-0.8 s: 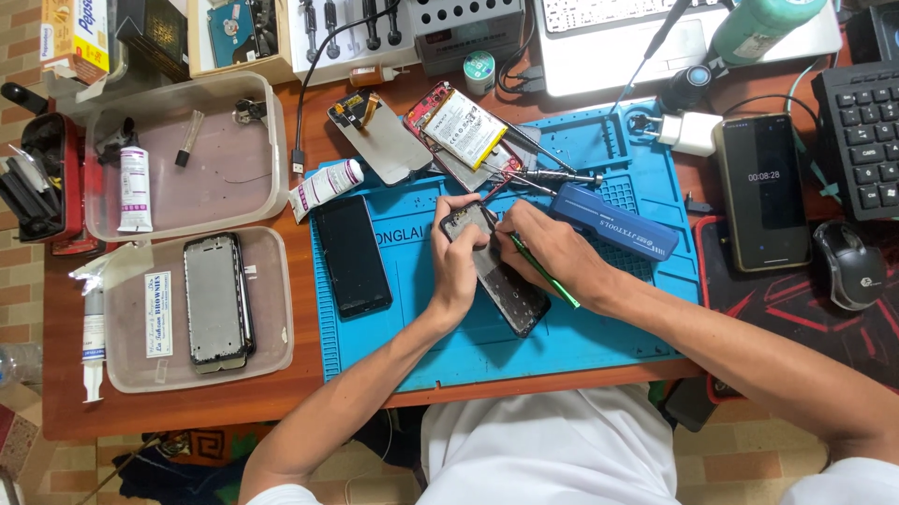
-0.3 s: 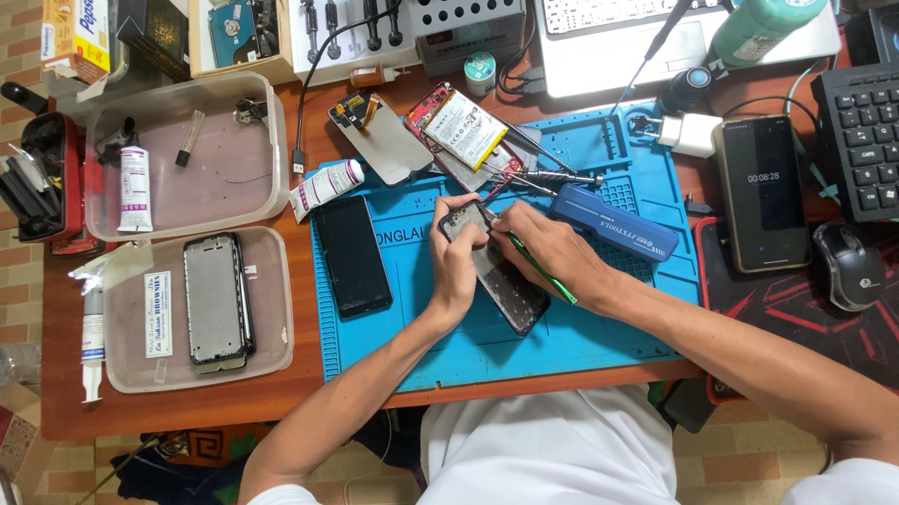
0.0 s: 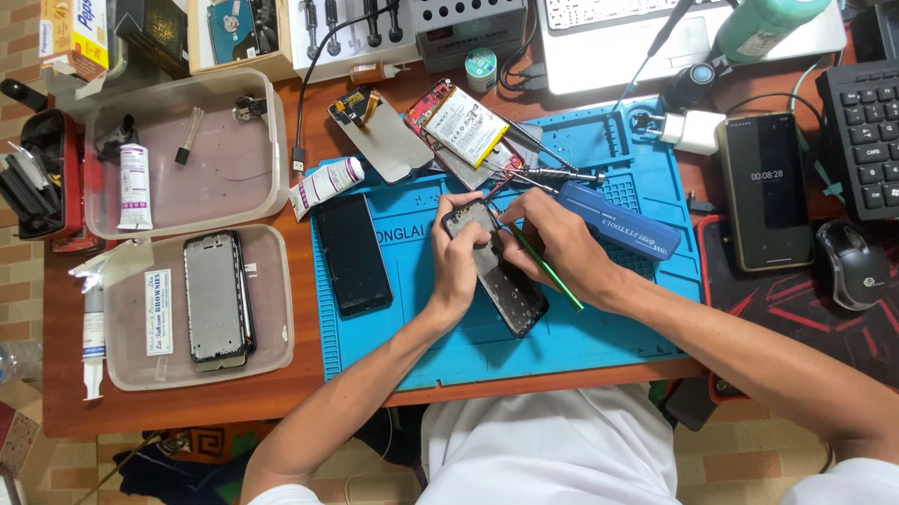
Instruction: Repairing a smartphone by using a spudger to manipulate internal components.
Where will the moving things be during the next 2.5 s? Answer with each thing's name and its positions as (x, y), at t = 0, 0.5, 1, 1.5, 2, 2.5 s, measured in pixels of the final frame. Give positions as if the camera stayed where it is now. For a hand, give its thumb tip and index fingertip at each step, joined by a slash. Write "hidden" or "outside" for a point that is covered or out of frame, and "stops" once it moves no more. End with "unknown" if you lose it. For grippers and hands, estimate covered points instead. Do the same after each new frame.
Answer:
disassembled smartphone frame: (496, 269) (496, 271) (498, 271) (486, 260) (450, 237) (436, 219)
green-handled spudger: (542, 264) (545, 263) (543, 261) (541, 268) (511, 282) (511, 282)
left hand: (479, 234)/(481, 196) (482, 235)/(483, 199) (485, 240)/(487, 201) (468, 225)/(468, 190) (394, 172)/(445, 163) (384, 156)/(443, 149)
right hand: (501, 232)/(504, 219) (502, 232)/(504, 226) (501, 227)/(505, 226) (503, 239)/(502, 236) (520, 259)/(501, 250) (560, 230)/(581, 174)

